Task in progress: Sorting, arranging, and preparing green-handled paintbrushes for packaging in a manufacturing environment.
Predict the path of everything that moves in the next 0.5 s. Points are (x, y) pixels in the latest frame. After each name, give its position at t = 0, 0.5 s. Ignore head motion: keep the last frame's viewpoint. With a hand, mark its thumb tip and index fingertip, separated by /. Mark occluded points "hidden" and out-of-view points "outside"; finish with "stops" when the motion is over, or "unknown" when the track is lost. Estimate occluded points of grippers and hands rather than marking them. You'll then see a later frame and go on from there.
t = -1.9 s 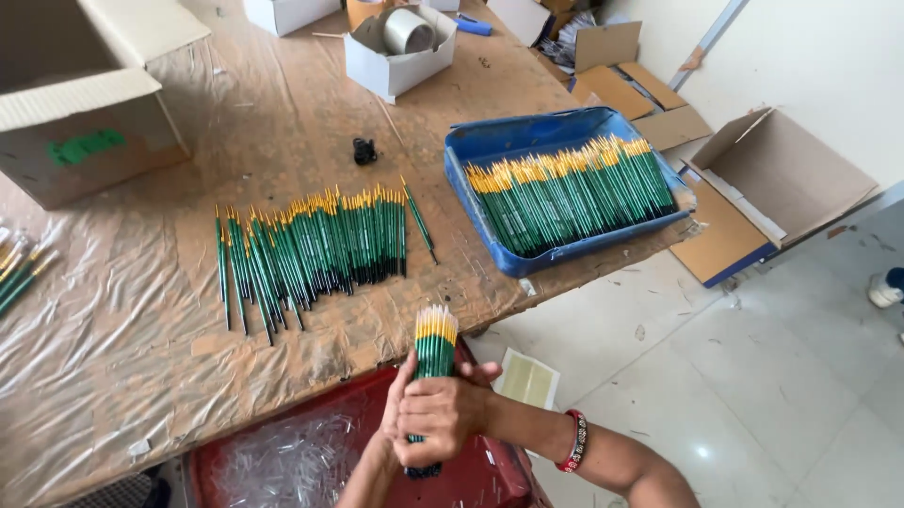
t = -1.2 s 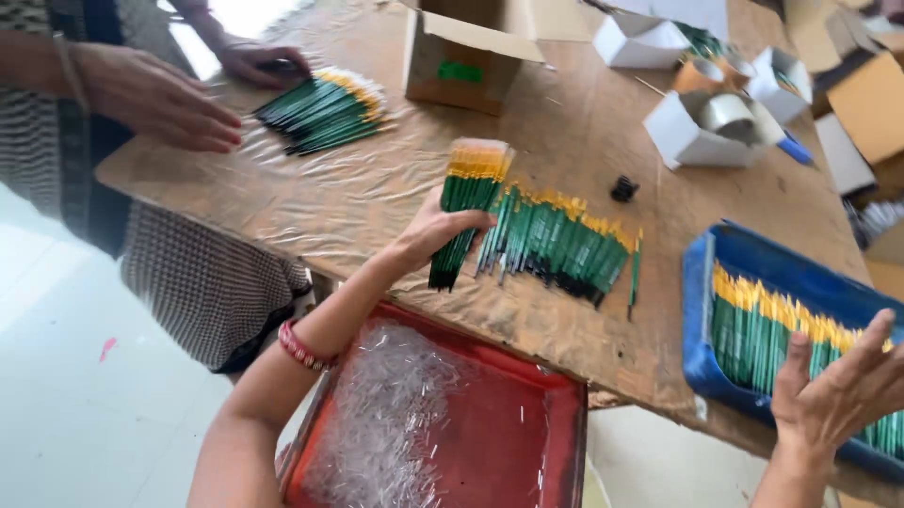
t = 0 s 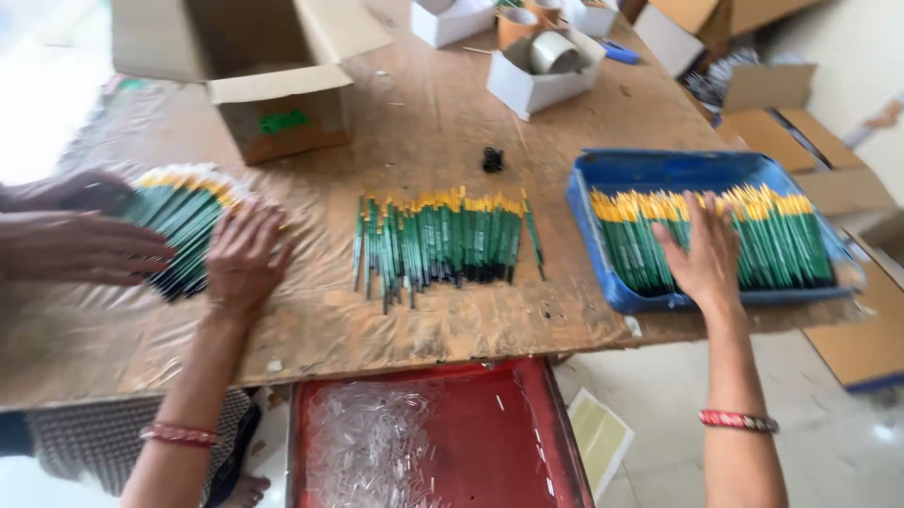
left hand: (294, 237)/(279, 213) (366, 282)/(338, 227)
right hand: (654, 228)/(689, 193) (653, 220)/(733, 136)

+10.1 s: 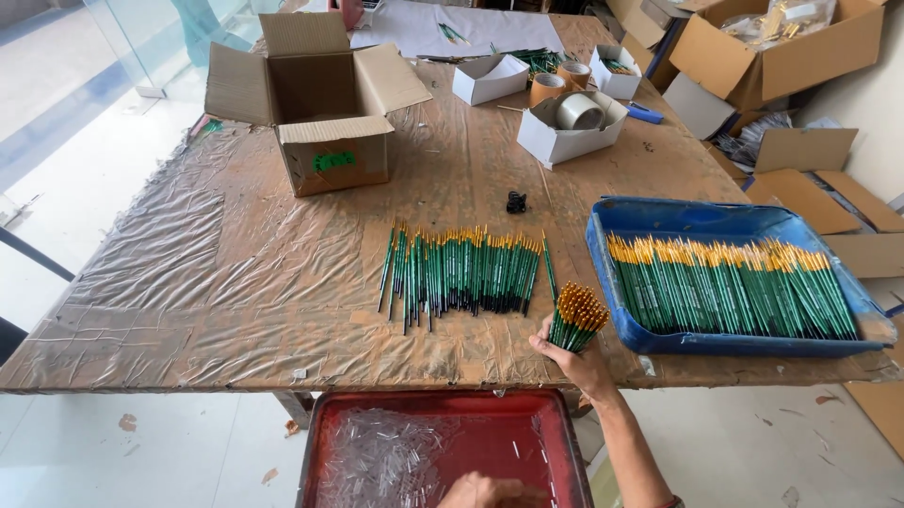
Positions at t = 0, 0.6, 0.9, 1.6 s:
bundle of green paintbrushes with yellow tips: (573, 325) (503, 484) (482, 479) (506, 484)
right hand: (535, 340)/(544, 340) outside outside outside

